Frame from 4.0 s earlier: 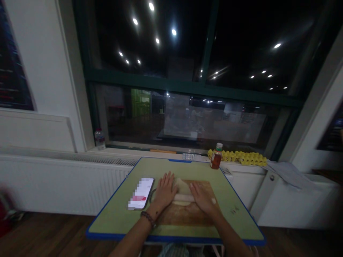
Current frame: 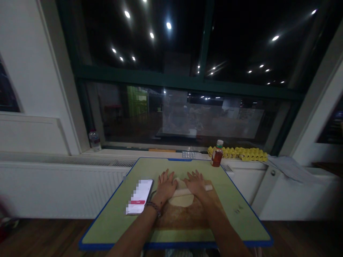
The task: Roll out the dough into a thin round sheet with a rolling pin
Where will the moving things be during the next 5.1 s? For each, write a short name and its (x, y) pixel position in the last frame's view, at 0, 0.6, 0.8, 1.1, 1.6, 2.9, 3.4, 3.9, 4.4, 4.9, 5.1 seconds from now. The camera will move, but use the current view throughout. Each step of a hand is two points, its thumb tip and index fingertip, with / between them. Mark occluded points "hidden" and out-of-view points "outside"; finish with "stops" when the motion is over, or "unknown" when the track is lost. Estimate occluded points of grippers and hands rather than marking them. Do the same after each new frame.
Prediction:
wooden rolling pin: (186, 191) (188, 194) (185, 190) (189, 198) (186, 190) (195, 177) (195, 178) (189, 185) (188, 196) (184, 198) (185, 202)
left hand: (175, 181)/(173, 173) (178, 184)/(176, 176) (176, 180)/(173, 172) (182, 193)/(183, 183) (178, 181)/(175, 174) (178, 191)/(175, 177) (171, 180)/(172, 179) (166, 184)/(168, 180) (176, 184)/(175, 178) (178, 187)/(174, 177) (177, 189)/(174, 179)
right hand: (186, 180)/(187, 175) (188, 182)/(187, 177) (187, 177)/(188, 173) (192, 190)/(189, 184) (188, 180)/(186, 178) (201, 185)/(201, 180) (201, 185)/(201, 180) (195, 190)/(193, 184) (191, 193)/(188, 190) (189, 189)/(187, 181) (189, 196)/(187, 186)

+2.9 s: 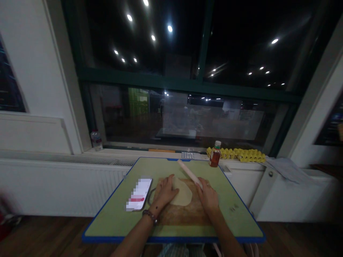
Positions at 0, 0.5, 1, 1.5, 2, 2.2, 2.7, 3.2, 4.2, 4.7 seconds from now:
wooden rolling pin: (192, 176) (193, 177) (187, 184) (185, 194) (182, 196) (182, 200) (182, 194) (181, 199) (181, 206) (213, 178)
left hand: (176, 190)/(174, 176) (169, 179)/(170, 178) (164, 183)/(166, 179) (175, 182)/(173, 177) (176, 186)/(172, 177) (175, 188)/(172, 178) (174, 179)/(170, 169) (174, 187)/(175, 175) (170, 199)/(175, 187) (169, 192)/(166, 185)
right hand: (198, 184)/(198, 180) (198, 184)/(198, 179) (193, 188)/(191, 183) (188, 192)/(185, 189) (186, 188)/(185, 181) (187, 195)/(185, 185) (186, 183)/(185, 174) (185, 190)/(184, 182) (189, 209)/(185, 201) (213, 181)/(207, 183)

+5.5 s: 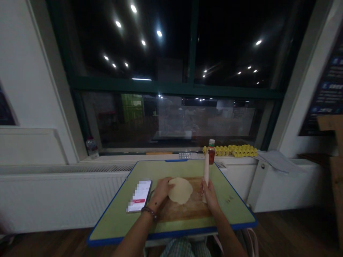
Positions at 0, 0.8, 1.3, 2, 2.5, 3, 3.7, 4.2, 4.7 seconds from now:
wooden rolling pin: (206, 178) (199, 176) (182, 194) (182, 198) (183, 191) (182, 197) (182, 189) (183, 189) (184, 192)
left hand: (173, 186)/(174, 184) (164, 196)/(174, 193) (175, 182)/(175, 176) (173, 186)/(174, 179) (174, 178)/(171, 168) (173, 187)/(174, 176) (174, 174)/(170, 168) (179, 176)/(174, 172) (179, 181)/(175, 176)
right hand: (203, 179)/(203, 184) (198, 182)/(196, 180) (187, 193)/(183, 188) (191, 197)/(190, 188) (192, 183)/(192, 175) (191, 193)/(189, 186) (187, 176)/(187, 172) (185, 177)/(187, 173) (188, 181)/(186, 179)

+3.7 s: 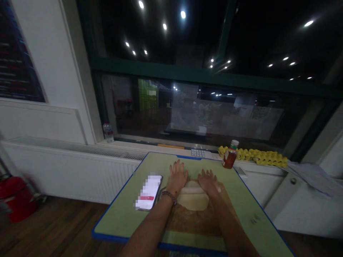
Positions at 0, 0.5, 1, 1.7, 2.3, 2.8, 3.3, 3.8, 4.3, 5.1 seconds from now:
wooden rolling pin: (194, 190) (194, 190) (196, 194) (197, 192) (197, 198) (198, 207) (197, 202) (195, 194) (198, 205) (199, 203)
left hand: (186, 172)/(183, 165) (191, 175)/(186, 169) (191, 181)/(187, 174) (192, 175)/(186, 168) (193, 184)/(191, 172) (190, 196)/(193, 183) (189, 189)/(190, 178) (188, 179)/(186, 167) (189, 196)/(193, 183) (194, 200)/(195, 189)
right hand: (200, 176)/(200, 172) (198, 177)/(200, 173) (202, 183)/(199, 180) (202, 181)/(202, 175) (204, 191)/(204, 183) (204, 204)/(201, 192) (201, 195)/(198, 185) (197, 184)/(196, 179) (200, 202)/(197, 189) (199, 205)/(194, 191)

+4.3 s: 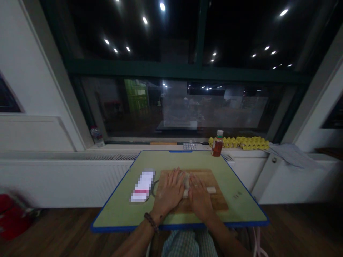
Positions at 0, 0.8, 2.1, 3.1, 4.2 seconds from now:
wooden rolling pin: (189, 192) (190, 190) (198, 167) (187, 186) (188, 193)
left hand: (181, 185)/(185, 173) (185, 188)/(186, 178) (174, 184)/(172, 181) (176, 172)/(175, 170) (175, 183)/(178, 172)
right hand: (191, 188)/(188, 178) (190, 191)/(185, 180) (207, 177)/(204, 178) (198, 183)/(197, 184) (187, 183)/(184, 174)

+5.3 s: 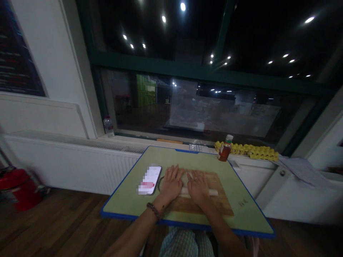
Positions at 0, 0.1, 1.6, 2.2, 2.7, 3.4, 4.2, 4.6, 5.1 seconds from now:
wooden rolling pin: (191, 191) (190, 187) (190, 187) (192, 194) (191, 187) (204, 171) (203, 172) stops
flat round dough sheet: (187, 186) (187, 185) (186, 185) (188, 186) (189, 186) (189, 185) (187, 190) (186, 192) (188, 195)
left hand: (180, 180)/(183, 169) (180, 176)/(181, 166) (180, 175)/(181, 167) (183, 186)/(185, 176) (178, 184)/(179, 171) (180, 188)/(177, 176) unknown
right hand: (190, 181)/(188, 175) (190, 177)/(188, 172) (185, 175)/(184, 170) (187, 189)/(183, 179) (200, 190)/(198, 185) (210, 179)/(209, 176) stops

